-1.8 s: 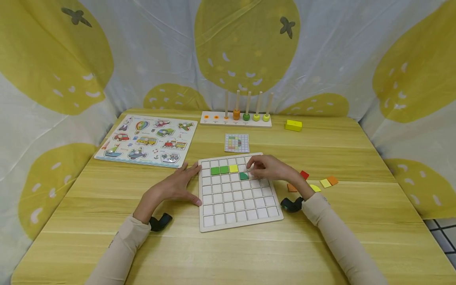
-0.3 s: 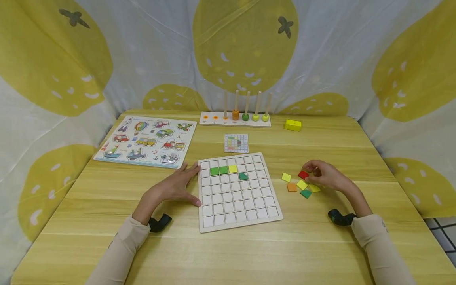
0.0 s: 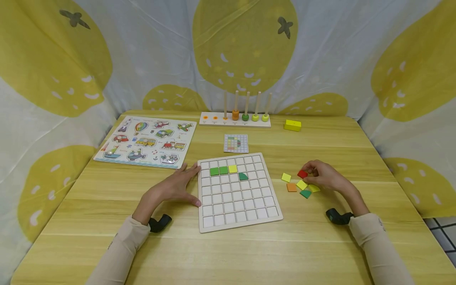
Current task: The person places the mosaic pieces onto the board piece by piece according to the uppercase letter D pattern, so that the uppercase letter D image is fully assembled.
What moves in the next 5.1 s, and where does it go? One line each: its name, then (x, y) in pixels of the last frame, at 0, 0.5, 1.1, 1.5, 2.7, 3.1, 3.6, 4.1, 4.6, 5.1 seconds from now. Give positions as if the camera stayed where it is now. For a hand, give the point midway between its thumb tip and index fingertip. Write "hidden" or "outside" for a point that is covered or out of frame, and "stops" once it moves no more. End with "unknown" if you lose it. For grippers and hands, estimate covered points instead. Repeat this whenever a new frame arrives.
red square tile: (303, 174) (301, 171) (298, 166) (290, 165) (257, 175) (252, 178) (247, 183) stops
right hand: (300, 177) (299, 174) (295, 168) (288, 167) (255, 176) (249, 181) (244, 184) stops

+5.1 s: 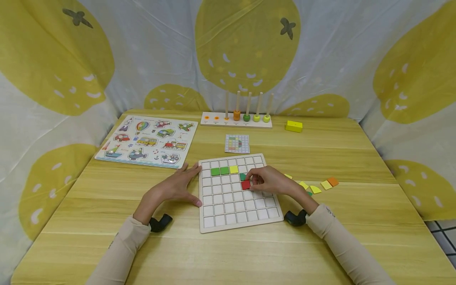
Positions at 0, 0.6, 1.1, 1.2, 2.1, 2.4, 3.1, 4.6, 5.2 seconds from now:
dark green quarter-circle tile: (309, 193) (309, 193) (309, 193) (309, 193) (309, 193) (306, 195) (307, 195) (287, 185) (273, 184)
right hand: (243, 186) (244, 185) (262, 178) (269, 176) (297, 190) (301, 194) (302, 197) (283, 181) (270, 181)

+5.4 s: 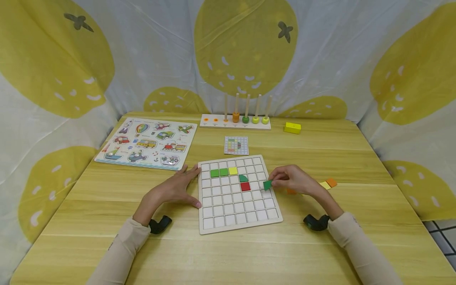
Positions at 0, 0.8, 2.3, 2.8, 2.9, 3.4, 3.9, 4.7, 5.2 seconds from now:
dark green quarter-circle tile: (267, 185) (256, 190) (248, 195) stops
right hand: (267, 183) (255, 189) (248, 194) (246, 194) (246, 193) (246, 193) (245, 193) (257, 188) (281, 177)

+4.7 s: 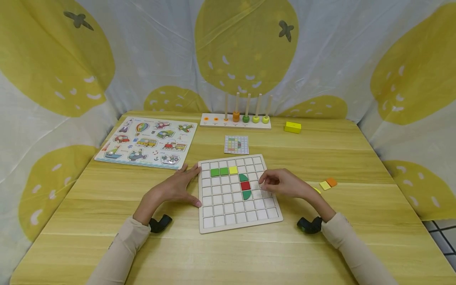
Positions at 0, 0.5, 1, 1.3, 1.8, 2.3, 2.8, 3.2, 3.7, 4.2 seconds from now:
yellow quarter-circle tile: (318, 191) (318, 191) (318, 191) (318, 191) (314, 191) (314, 190) (311, 189) (303, 187) (286, 188) (271, 188)
right hand: (257, 188) (282, 177) (299, 177) (306, 182) (309, 190) (309, 191) (308, 186) (301, 184) (283, 186) (267, 186)

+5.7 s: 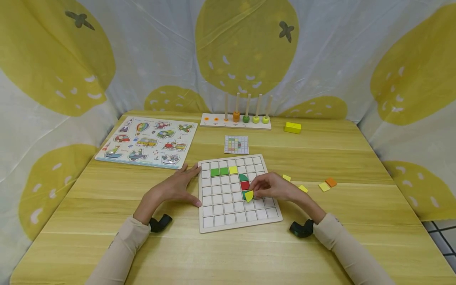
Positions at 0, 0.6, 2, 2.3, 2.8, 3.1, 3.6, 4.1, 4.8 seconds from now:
yellow quarter-circle tile: (249, 196) (244, 201) (239, 206) stops
right hand: (248, 194) (243, 199) (239, 205) (238, 205) (239, 202) (249, 196) (269, 185) (287, 185) (289, 191)

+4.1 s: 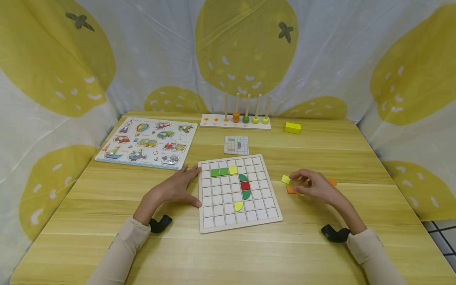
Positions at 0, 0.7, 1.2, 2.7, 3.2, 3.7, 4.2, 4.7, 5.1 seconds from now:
orange square tile: (291, 190) (291, 190) (291, 189) (271, 183) (259, 186) (250, 191) (246, 192) (241, 196) (237, 200)
right hand: (287, 185) (289, 192) (289, 191) (268, 183) (257, 187) (248, 191) (243, 194) (239, 197) (235, 201)

